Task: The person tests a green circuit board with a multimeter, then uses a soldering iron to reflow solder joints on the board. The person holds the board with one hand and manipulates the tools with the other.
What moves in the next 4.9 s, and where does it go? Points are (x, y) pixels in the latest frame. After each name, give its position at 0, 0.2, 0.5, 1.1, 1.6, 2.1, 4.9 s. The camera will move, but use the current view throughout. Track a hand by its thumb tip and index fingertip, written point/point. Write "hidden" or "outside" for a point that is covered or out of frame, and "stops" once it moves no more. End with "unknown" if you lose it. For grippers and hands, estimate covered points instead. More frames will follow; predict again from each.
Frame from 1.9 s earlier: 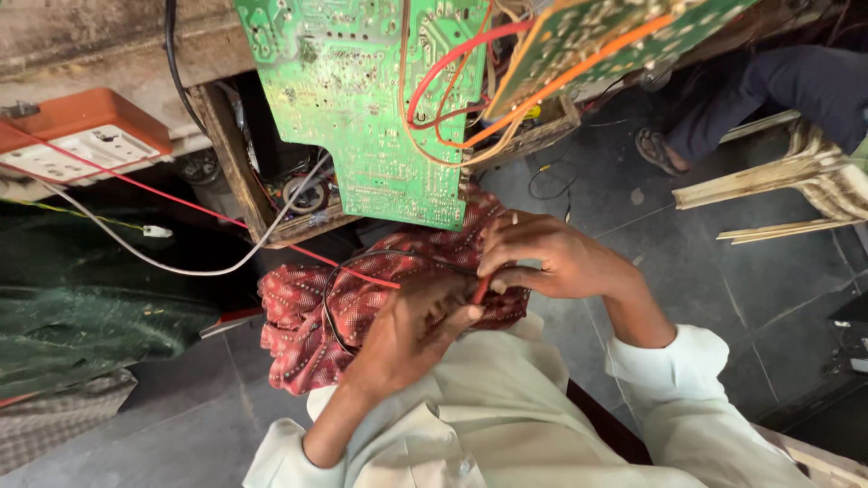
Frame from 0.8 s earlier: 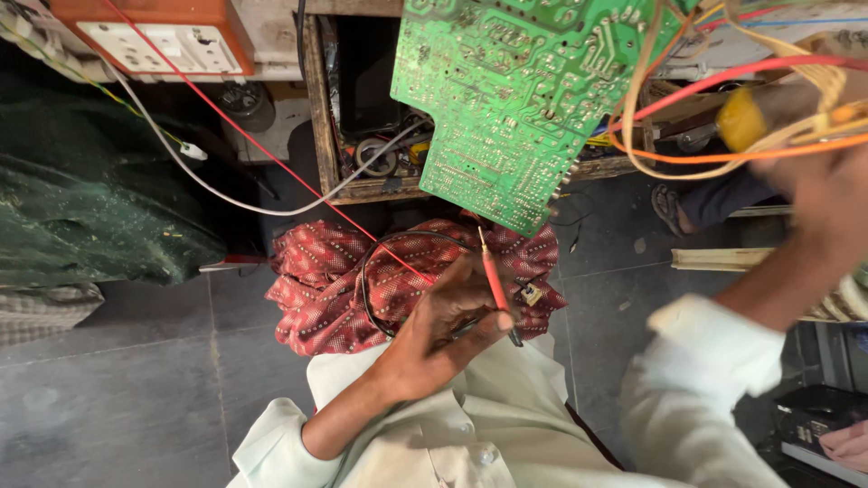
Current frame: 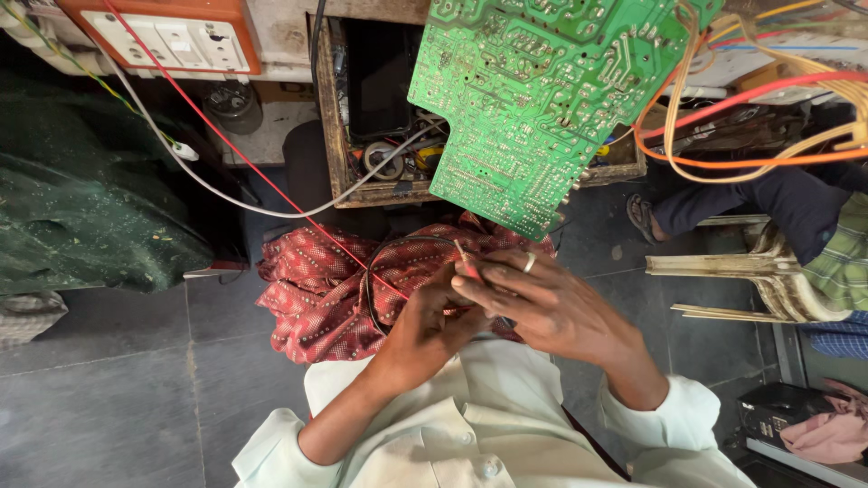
red multimeter probe: (471, 268) (490, 267) (509, 289) (522, 278) (490, 294) (474, 291) (534, 196)
small round yellow flux tin: (513, 239) (447, 269) (402, 241) (422, 225) (429, 236) (431, 240) hidden
left hand: (488, 316)/(493, 293) (457, 294)/(463, 253) (419, 289)/(382, 194) (441, 257)/(406, 195) (443, 270)/(415, 210) (444, 275)/(420, 213) unknown
right hand: (496, 310)/(456, 277) (493, 291)/(470, 273) (482, 317)/(487, 282) (505, 273)/(514, 260) (467, 284)/(475, 269) (455, 285)/(460, 268) (524, 202)/(539, 187)

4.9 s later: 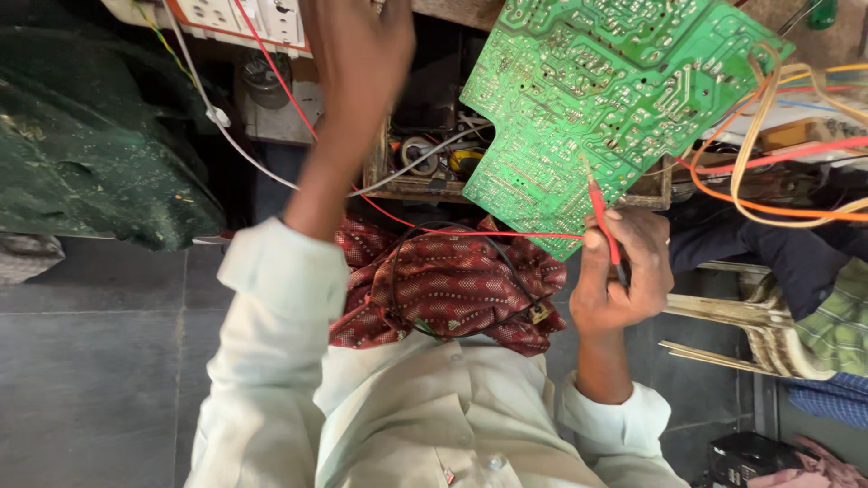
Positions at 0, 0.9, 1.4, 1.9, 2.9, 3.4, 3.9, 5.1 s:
large green circuit board: (604, 103) (622, 100) (610, 92) (589, 105) (606, 113) (606, 112) (610, 111) (615, 116)
red multimeter probe: (602, 221) (642, 195) (610, 211) (572, 236) (571, 238) (569, 236) (559, 230) (562, 224)
right hand: (591, 225)/(610, 214) (628, 208)/(647, 193) (605, 222)/(618, 209) (562, 237)/(578, 233) (563, 234)/(567, 231) (562, 234)/(564, 229) (556, 233)/(559, 227) (566, 232)/(565, 227)

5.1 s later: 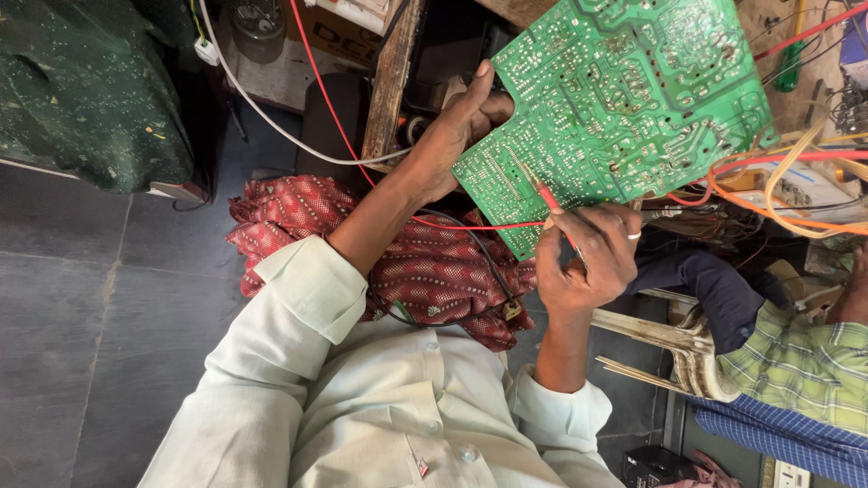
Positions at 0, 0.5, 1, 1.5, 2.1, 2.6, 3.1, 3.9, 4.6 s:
red multimeter probe: (553, 206) (560, 207) (558, 205) (562, 202) (565, 203) (572, 209) (571, 205) (565, 199) (567, 199)
right hand: (554, 216)/(557, 208) (559, 218)/(559, 211) (557, 214)/(560, 211) (559, 211)/(562, 208) (567, 214)/(568, 207) (564, 211)/(576, 203) (567, 209)/(579, 201) stops

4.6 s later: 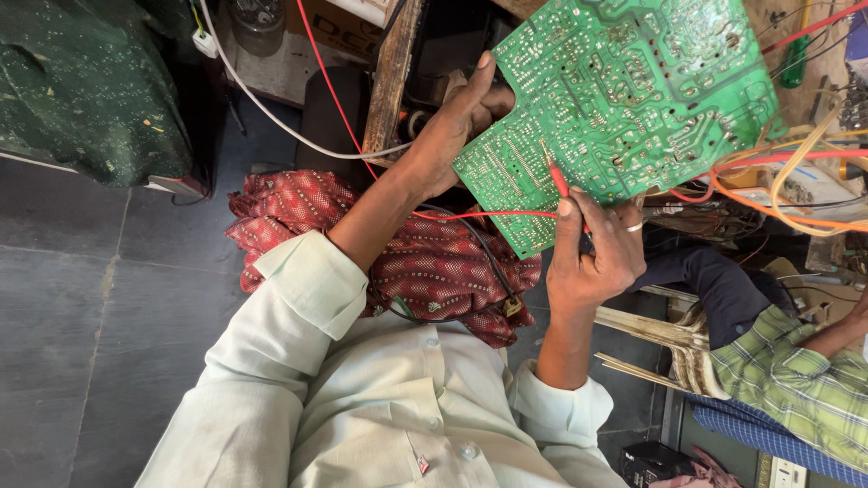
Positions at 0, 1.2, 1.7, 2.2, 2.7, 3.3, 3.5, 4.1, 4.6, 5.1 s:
red multimeter probe: (564, 191) (592, 198) (582, 196) (572, 192) (571, 189) (577, 179) (572, 182) (570, 188) (578, 181) (583, 169)
left hand: (481, 67)/(540, 113) (536, 151)/(521, 129) (533, 152)/(517, 133) (536, 150)/(516, 131) (538, 148)/(509, 130) (537, 147)/(517, 129) (536, 148)/(524, 128) (538, 147)/(515, 128) (535, 149)/(513, 131) (538, 147)/(537, 121)
right hand: (565, 196)/(578, 188) (592, 214)/(600, 202) (585, 205)/(594, 198) (581, 201)/(586, 192) (581, 197)/(583, 190) (585, 193)/(589, 182) (581, 192)/(586, 183) (580, 198)/(586, 189) (587, 192)/(593, 183) (590, 181)/(599, 170)

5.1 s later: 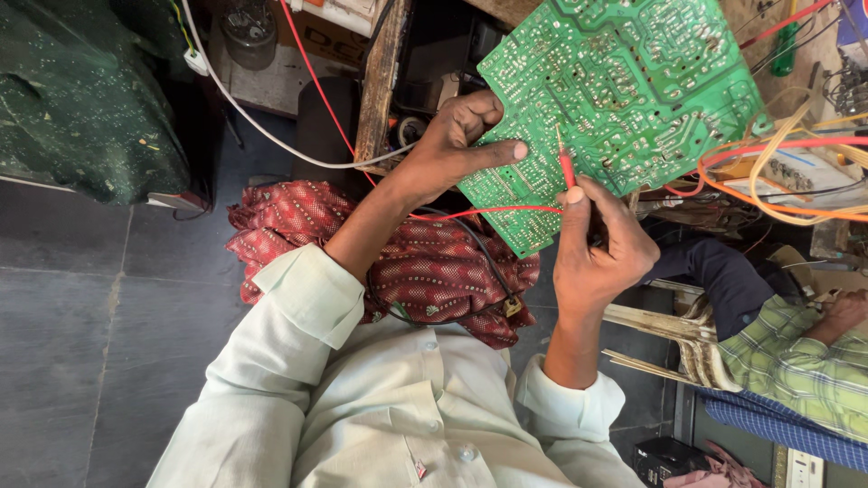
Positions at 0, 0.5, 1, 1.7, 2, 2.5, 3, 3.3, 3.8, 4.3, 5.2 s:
left hand: (524, 154)/(521, 128) (522, 154)/(504, 137) (524, 154)/(515, 133) (522, 153)/(530, 119) (521, 153)/(528, 118) (523, 153)/(524, 125) (521, 153)/(519, 129) (521, 155)/(515, 132) (522, 155)/(532, 119) (522, 155)/(526, 126) (524, 154)/(511, 134)
right hand: (576, 186)/(584, 175) (568, 190)/(579, 181) (562, 191)/(567, 190) (567, 187)/(574, 181) (559, 191)/(567, 186) (559, 181)/(564, 177) (556, 183)/(562, 181) (563, 184)/(569, 178) (566, 185)/(573, 178) (561, 187)/(570, 179) (556, 179)/(565, 173)

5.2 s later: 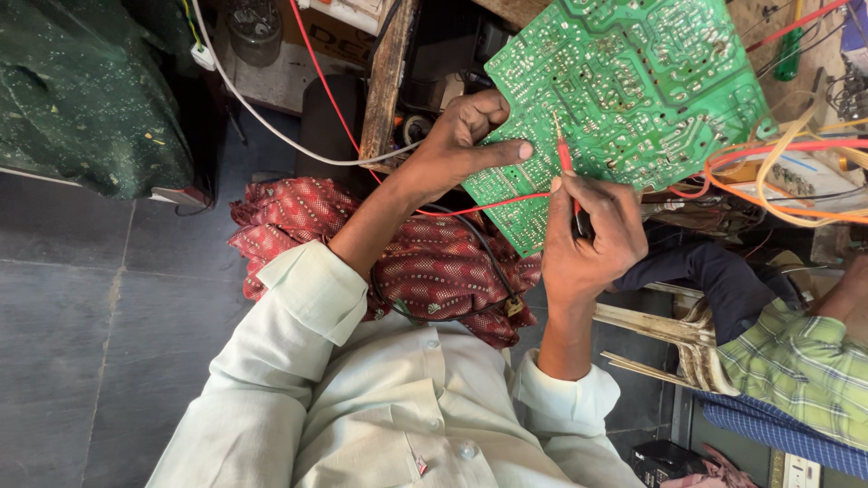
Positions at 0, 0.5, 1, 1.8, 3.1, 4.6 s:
large green circuit board: (616, 100) (617, 101) (617, 101) (589, 137) (566, 173) (619, 147)
red multimeter probe: (567, 167) (559, 164) (565, 164) (495, 292) (447, 238) (480, 276)
left hand: (528, 155)/(516, 135) (529, 155)/(536, 120) (528, 155)/(540, 115) (532, 154)/(537, 125) (534, 154)/(538, 133) (543, 160)/(510, 145)
right hand: (559, 180)/(569, 174) (562, 177)/(571, 167) (578, 174)/(579, 168) (505, 317)/(507, 298) (451, 245)/(456, 208) (475, 288)/(487, 272)

